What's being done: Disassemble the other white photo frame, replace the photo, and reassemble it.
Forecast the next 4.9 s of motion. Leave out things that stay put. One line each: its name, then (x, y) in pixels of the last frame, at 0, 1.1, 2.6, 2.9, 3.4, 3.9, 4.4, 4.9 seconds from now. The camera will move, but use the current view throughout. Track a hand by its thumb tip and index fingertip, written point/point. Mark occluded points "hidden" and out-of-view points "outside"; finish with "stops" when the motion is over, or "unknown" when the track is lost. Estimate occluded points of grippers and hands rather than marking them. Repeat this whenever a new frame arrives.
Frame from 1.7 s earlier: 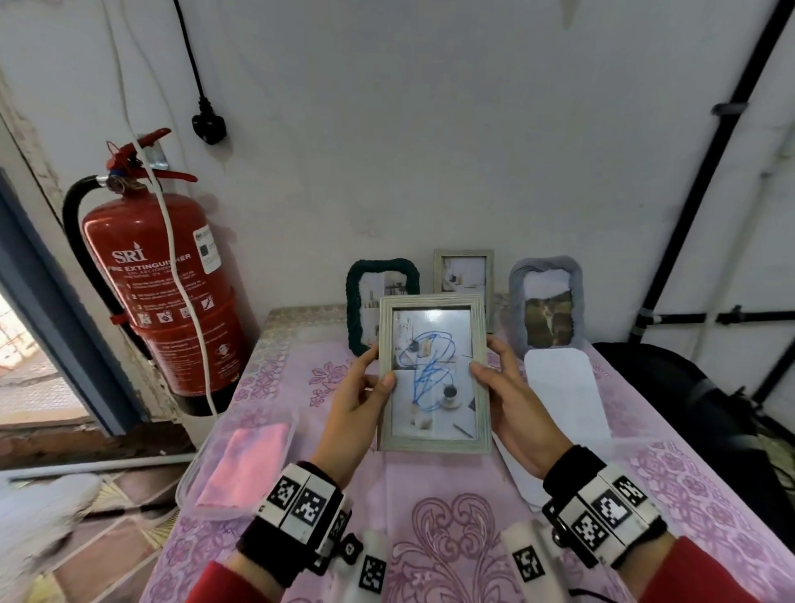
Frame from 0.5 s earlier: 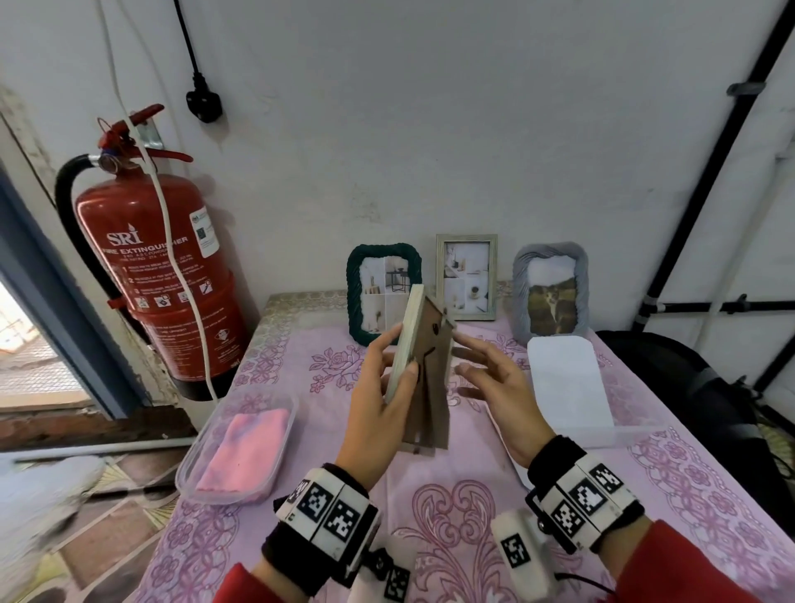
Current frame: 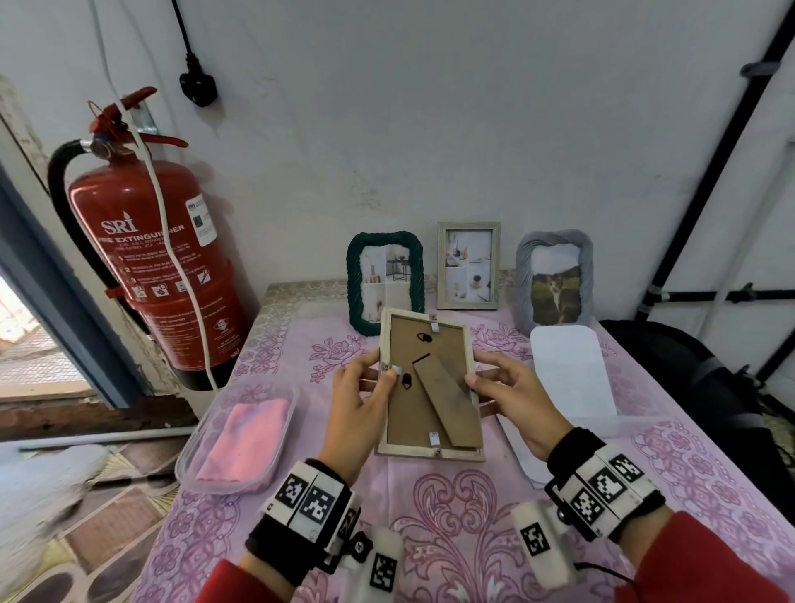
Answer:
white wooden photo frame: (430, 385) (427, 436) stops
brown backing board with stand: (430, 385) (427, 434) stops
left hand: (390, 368)/(389, 349) (396, 429)/(375, 414) (384, 415)/(372, 410) (389, 419)/(375, 414) (425, 506)/(434, 467) (425, 502)/(432, 465) (419, 501)/(419, 471) (419, 503)/(418, 478)
right hand: (468, 375)/(465, 354) (454, 427)/(447, 397) (459, 410)/(462, 397) (456, 411)/(460, 396) (420, 389)/(421, 373) (420, 387)/(420, 373) (428, 384)/(424, 375) (435, 377)/(423, 376)

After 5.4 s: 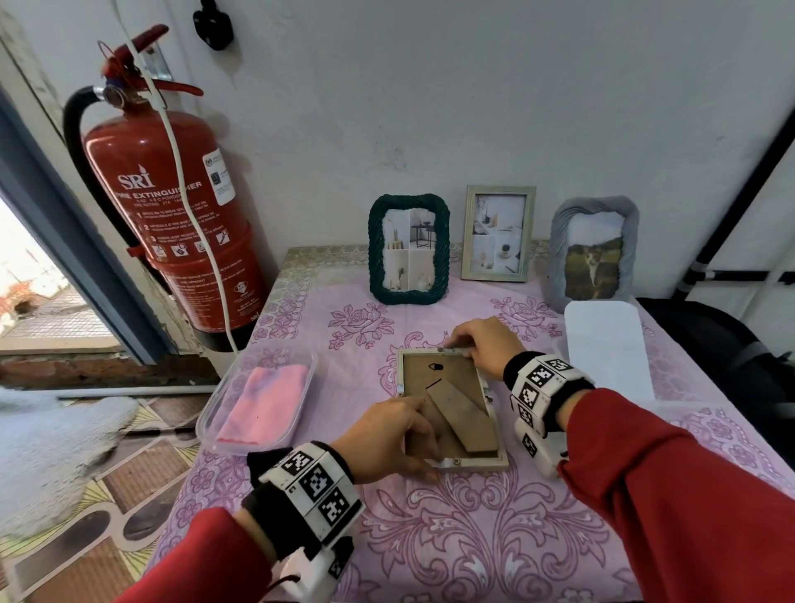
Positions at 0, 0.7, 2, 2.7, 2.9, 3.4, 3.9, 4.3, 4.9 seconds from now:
white wooden photo frame: (450, 409) (450, 411) (460, 409) (476, 409) stops
brown backing board with stand: (450, 405) (446, 406) (374, 384) (376, 405) (377, 405) (372, 399) stops
left hand: (437, 476)/(437, 457) (402, 405)/(397, 377) (340, 397)/(337, 354) (349, 419)/(349, 402) (358, 425)/(355, 412) (450, 402)/(432, 345) (464, 451)/(443, 356) (468, 449)/(450, 358) (458, 404)/(448, 335)
right hand: (470, 353)/(447, 346) (432, 415)/(447, 388) (492, 397)/(490, 366) (511, 395)/(504, 374) (510, 395)/(503, 371) (508, 397)/(502, 379) (507, 398)/(500, 375) (502, 404)/(503, 371) (500, 403)/(501, 368)

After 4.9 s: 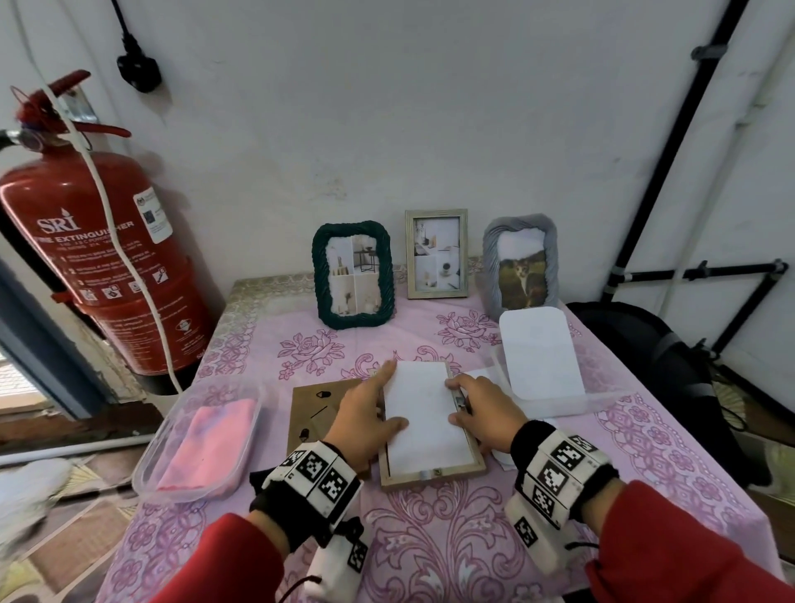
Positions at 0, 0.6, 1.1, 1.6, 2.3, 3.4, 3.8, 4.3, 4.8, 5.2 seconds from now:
rectangular still-life photo with white back: (424, 414) (422, 409) (440, 388) (476, 403) (517, 420) stops
rounded-corner landscape photo with white back: (542, 358) (542, 358) (542, 358) (542, 358) (542, 358) (544, 360) (550, 338) (500, 312) (426, 370) (415, 401)
left hand: (408, 420)/(394, 354) (388, 412)/(389, 381) (406, 395)/(400, 367) (445, 407)/(432, 372) (492, 420)/(475, 390) (510, 346)/(500, 334) (518, 320)/(512, 312) (458, 291)/(452, 272) (391, 350)/(392, 308) (384, 390)/(382, 339)
right hand: (449, 414)/(448, 380) (448, 413)/(447, 381) (502, 386)/(499, 368) (539, 400)/(526, 387) (542, 414)/(525, 399) (573, 341)/(568, 329) (573, 313)/(586, 305) (525, 294)/(532, 252) (450, 351)/(445, 304) (432, 398)/(431, 333)

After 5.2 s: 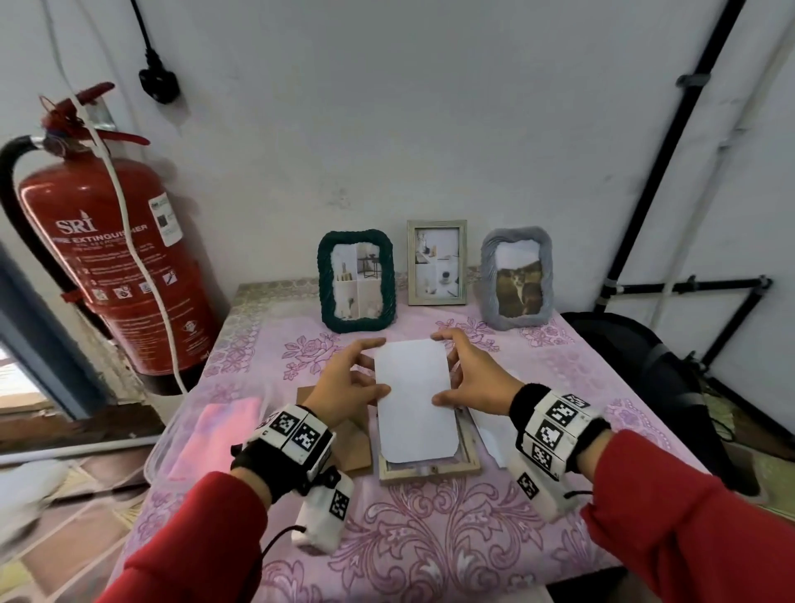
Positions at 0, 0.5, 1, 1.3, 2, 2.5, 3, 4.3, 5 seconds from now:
white wooden photo frame: (424, 425) (424, 425) (424, 425) (424, 425) (423, 422) (422, 422) (411, 426) stops
brown backing board with stand: (338, 430) (338, 430) (338, 430) (338, 430) (341, 432) (343, 414) (364, 397) (406, 421) (406, 422)
rounded-corner landscape photo with white back: (416, 400) (420, 414) (422, 418) (420, 420) (420, 422) (420, 422) (420, 422) hidden hidden
left hand: (387, 390)/(385, 341) (397, 426)/(388, 361) (405, 432)/(386, 378) (401, 428)/(375, 376) (359, 430)/(329, 389) (331, 389)/(329, 360) (343, 382)/(328, 350) (387, 419)/(362, 386) (375, 423)/(355, 412)
right hand: (432, 398)/(431, 336) (436, 419)/(435, 357) (426, 422)/(435, 362) (426, 423)/(435, 381) (454, 418)/(443, 399) (451, 421)/(452, 400) (443, 427)/(443, 388) (429, 430)/(435, 389) (437, 419)/(437, 390)

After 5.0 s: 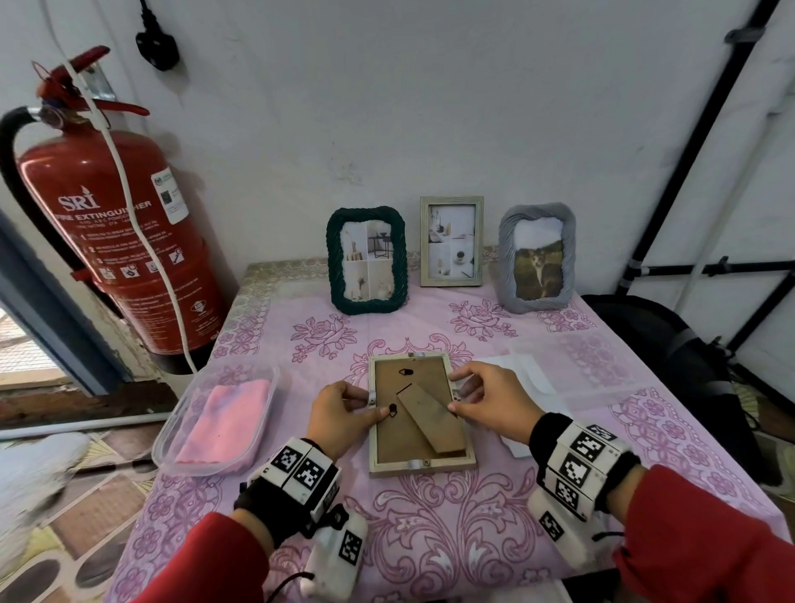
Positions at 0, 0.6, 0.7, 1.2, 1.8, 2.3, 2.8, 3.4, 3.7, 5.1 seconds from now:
left hand: (385, 409)/(365, 396) (384, 409)/(369, 401) (383, 409)/(368, 400) (382, 409)/(369, 401) (386, 400)/(369, 391) (382, 399)/(368, 390) (377, 397)/(373, 389) (377, 399)/(382, 396) (380, 393)/(385, 387) (421, 447)/(403, 440)
right hand: (449, 406)/(450, 376) (454, 406)/(429, 374) (451, 403)/(436, 363) (449, 405)/(446, 369) (450, 406)/(444, 373) (451, 405)/(447, 376) (450, 403)/(446, 383) (448, 401)/(444, 396) (445, 392)/(440, 381) (448, 379)/(425, 359)

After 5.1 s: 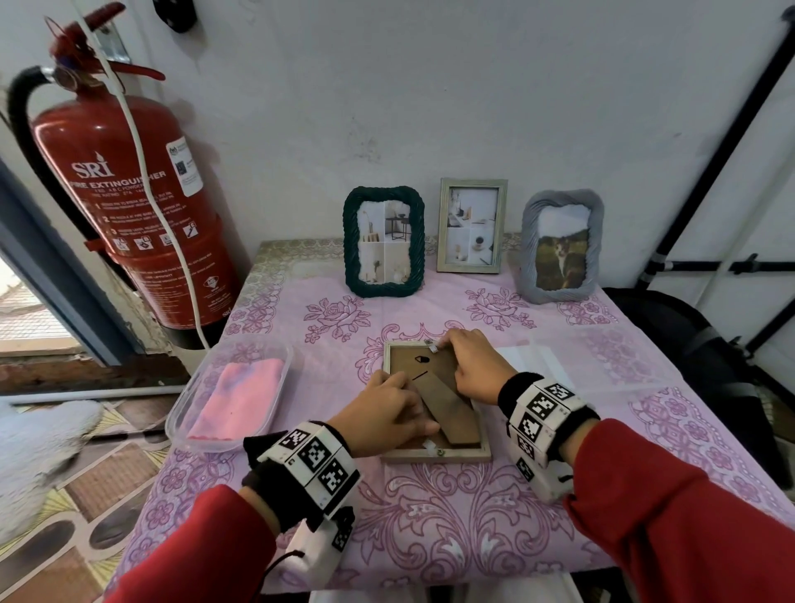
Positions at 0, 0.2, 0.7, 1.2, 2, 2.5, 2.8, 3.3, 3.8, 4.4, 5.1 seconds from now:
white wooden photo frame: (434, 400) (433, 400) (433, 400) (434, 401) (434, 401) (433, 401) (433, 401) (445, 398) (451, 301) (441, 296) (427, 329)
rounded-corner landscape photo with white back: hidden hidden hidden hidden hidden hidden hidden hidden hidden (441, 292) (427, 328)
left hand: (434, 435)/(415, 427) (428, 467)/(424, 440) (427, 464)/(424, 437) (430, 463)/(436, 434) (430, 460)/(438, 432) (406, 406)/(402, 383) (396, 414)/(389, 391) (411, 397)/(397, 356) (444, 358)/(447, 299) (430, 329)/(429, 288) (381, 311)/(384, 271)
right hand: (464, 367)/(441, 346) (462, 370)/(440, 347) (463, 367)/(438, 347) (463, 367)/(437, 348) (461, 368)/(435, 348) (460, 368)/(438, 347) (427, 393)/(423, 377) (432, 377)/(422, 351) (458, 272)/(493, 236) (486, 261)/(512, 234) (490, 276)/(488, 252)

